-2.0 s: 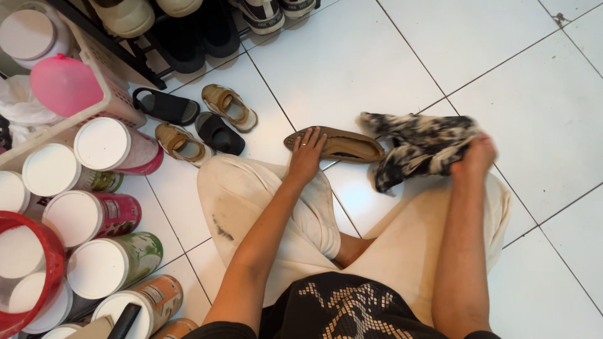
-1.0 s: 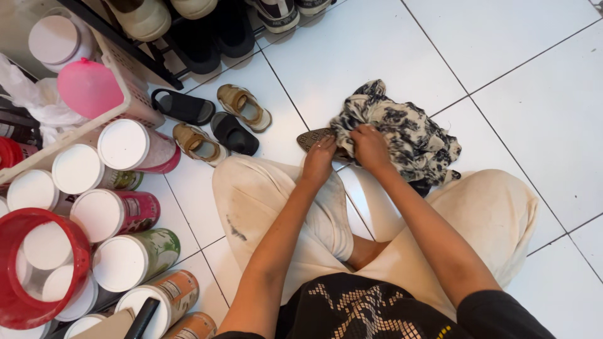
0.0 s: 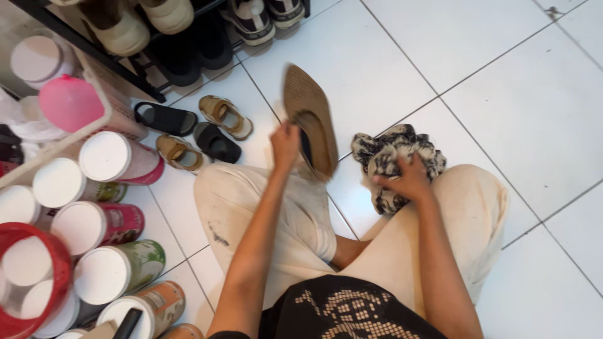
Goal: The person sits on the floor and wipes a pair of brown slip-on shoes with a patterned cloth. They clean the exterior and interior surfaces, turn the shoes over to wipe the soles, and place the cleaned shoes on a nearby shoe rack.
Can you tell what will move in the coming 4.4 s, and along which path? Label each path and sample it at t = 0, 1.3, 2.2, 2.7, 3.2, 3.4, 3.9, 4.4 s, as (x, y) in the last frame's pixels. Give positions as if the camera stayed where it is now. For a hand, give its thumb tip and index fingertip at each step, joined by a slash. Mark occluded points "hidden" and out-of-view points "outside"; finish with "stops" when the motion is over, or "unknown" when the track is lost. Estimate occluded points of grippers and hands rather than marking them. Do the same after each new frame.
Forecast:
brown pointed slip-on shoe: (311, 122) (277, 120) (288, 134) (304, 133) (316, 142) (317, 141) (329, 140) (329, 145)
black and cream patterned cloth: (398, 162) (392, 103) (511, 170) outside (534, 162) (496, 170) (475, 156) (471, 157)
left hand: (293, 127)/(293, 127) (260, 123)/(266, 121) (273, 131)/(276, 133) (291, 132)/(295, 133) (304, 139)/(303, 140) (309, 142)/(300, 138) (318, 147)/(312, 134) (345, 164)/(334, 154)
right hand: (379, 180)/(395, 156) (394, 88)/(419, 82) (534, 171)/(557, 165) outside unknown

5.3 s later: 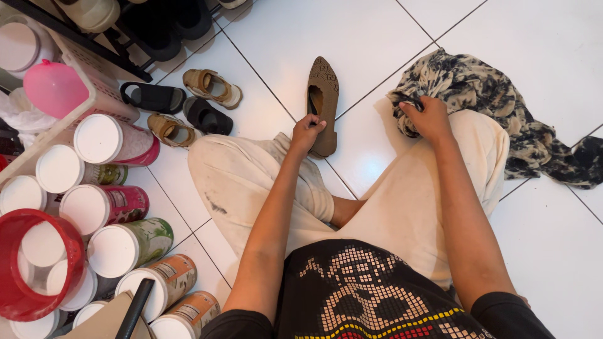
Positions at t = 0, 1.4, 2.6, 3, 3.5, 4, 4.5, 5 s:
brown pointed slip-on shoe: (323, 106) (320, 115) (335, 101) (333, 100) (334, 100) (334, 101) (334, 97) (334, 96)
black and cream patterned cloth: (492, 102) (488, 117) (458, 105) (452, 106) (452, 106) (461, 104) (463, 103) (457, 102)
left hand: (325, 122)/(319, 126) (339, 146)/(329, 135) (329, 132)/(325, 134) (328, 128)/(326, 138) stops
right hand: (401, 105)/(413, 110) (425, 107)/(424, 102) (330, 131)/(332, 129) (328, 139)/(328, 132) (328, 149)/(328, 141) (337, 146)/(340, 150) (329, 135)/(331, 132) (329, 146)/(331, 145)

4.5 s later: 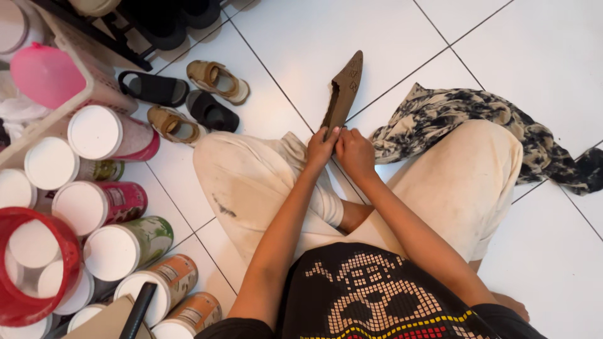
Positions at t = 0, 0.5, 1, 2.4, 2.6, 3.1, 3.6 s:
brown pointed slip-on shoe: (343, 96) (344, 95) (344, 100) (358, 114) (369, 115) (359, 113) (349, 109)
black and cream patterned cloth: (481, 111) (474, 110) (491, 112) (521, 124) (544, 131) (538, 133) (536, 131)
left hand: (337, 128)/(334, 136) (337, 127)/(334, 139) (339, 127)/(335, 135) (353, 99)/(357, 105) (382, 120)/(374, 100) (372, 105)/(362, 99) (358, 93)/(350, 93)
right hand: (339, 137)/(341, 134) (338, 148)/(340, 147) (356, 148)/(359, 152) (399, 118)/(395, 114) (399, 111)/(393, 103) (388, 121)/(386, 108) (372, 129)/(377, 108)

